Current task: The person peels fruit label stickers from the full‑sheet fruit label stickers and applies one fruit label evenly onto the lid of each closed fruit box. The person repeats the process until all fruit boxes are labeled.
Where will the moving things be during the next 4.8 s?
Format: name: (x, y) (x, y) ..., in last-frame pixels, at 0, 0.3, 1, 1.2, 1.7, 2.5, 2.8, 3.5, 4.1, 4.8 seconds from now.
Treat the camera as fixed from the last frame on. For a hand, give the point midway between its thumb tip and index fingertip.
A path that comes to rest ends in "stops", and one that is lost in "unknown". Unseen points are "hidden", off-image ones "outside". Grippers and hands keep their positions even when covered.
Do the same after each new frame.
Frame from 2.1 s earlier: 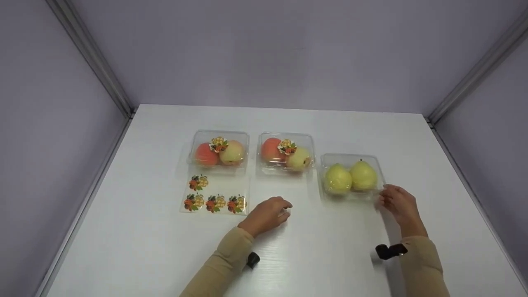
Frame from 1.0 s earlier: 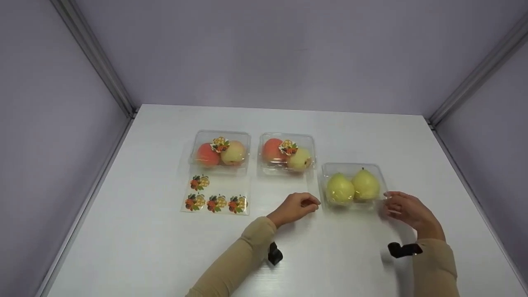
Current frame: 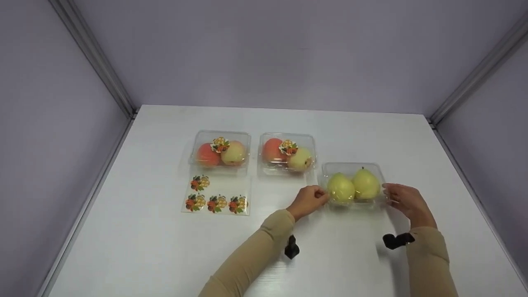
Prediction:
clear plastic box of two green pears: (353, 185) (353, 185) (352, 190) (351, 191) (348, 193) (346, 196) (343, 197) (334, 197) (327, 198) (317, 198)
left hand: (328, 195) (328, 197) (326, 202) (325, 203) (322, 206) (317, 210) (315, 211) (306, 211) (297, 210) (288, 209)
right hand: (382, 184) (381, 186) (380, 191) (380, 192) (379, 194) (375, 199) (374, 200) (365, 201) (356, 202) (347, 202)

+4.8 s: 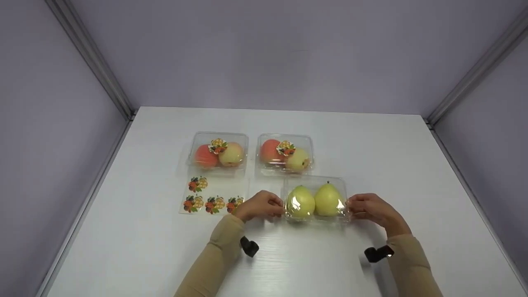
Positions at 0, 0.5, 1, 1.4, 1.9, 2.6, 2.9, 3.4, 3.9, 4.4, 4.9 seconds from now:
clear plastic box of two green pears: (314, 199) (307, 198) (300, 198) (294, 198) (288, 197) stops
left hand: (285, 209) (277, 207) (270, 208) (264, 208) (258, 206) (256, 205) (250, 201) (230, 193) (201, 191) (192, 191) (190, 192)
right hand: (345, 203) (337, 202) (331, 201) (325, 201) (319, 201) stops

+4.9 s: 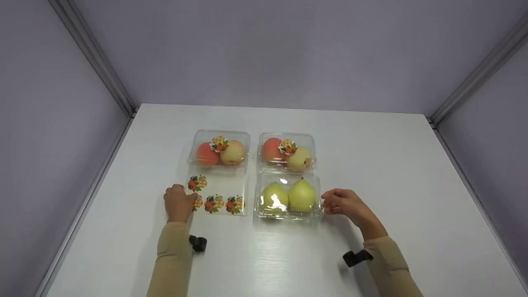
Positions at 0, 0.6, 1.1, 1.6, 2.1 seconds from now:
white sheet of fruit label stickers: (214, 195) (214, 195) (216, 196) (220, 191) (225, 184)
colorful fruit label sticker: (197, 183) (195, 185) (197, 183) (201, 177) (209, 167)
left hand: (192, 190) (191, 190) (193, 190) (197, 184) (206, 175)

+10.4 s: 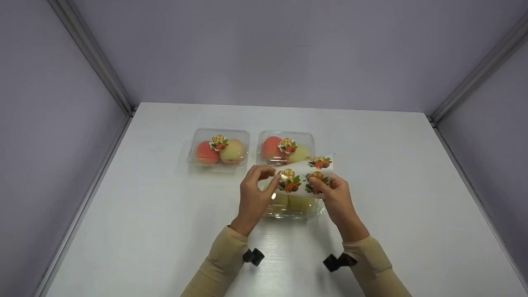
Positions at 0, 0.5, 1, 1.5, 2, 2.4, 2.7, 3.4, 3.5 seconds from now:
white sheet of fruit label stickers: (304, 176) (299, 175) (292, 170) (295, 171) (293, 173) (293, 173) (293, 171) (285, 169) (283, 168)
left hand: (279, 172) (283, 178) (278, 176) (285, 178) (288, 179) (288, 181) (288, 181) (269, 170) (265, 166)
right hand: (309, 175) (310, 173) (319, 170) (303, 174) (299, 173) (298, 176) (299, 178) (298, 183) (299, 185)

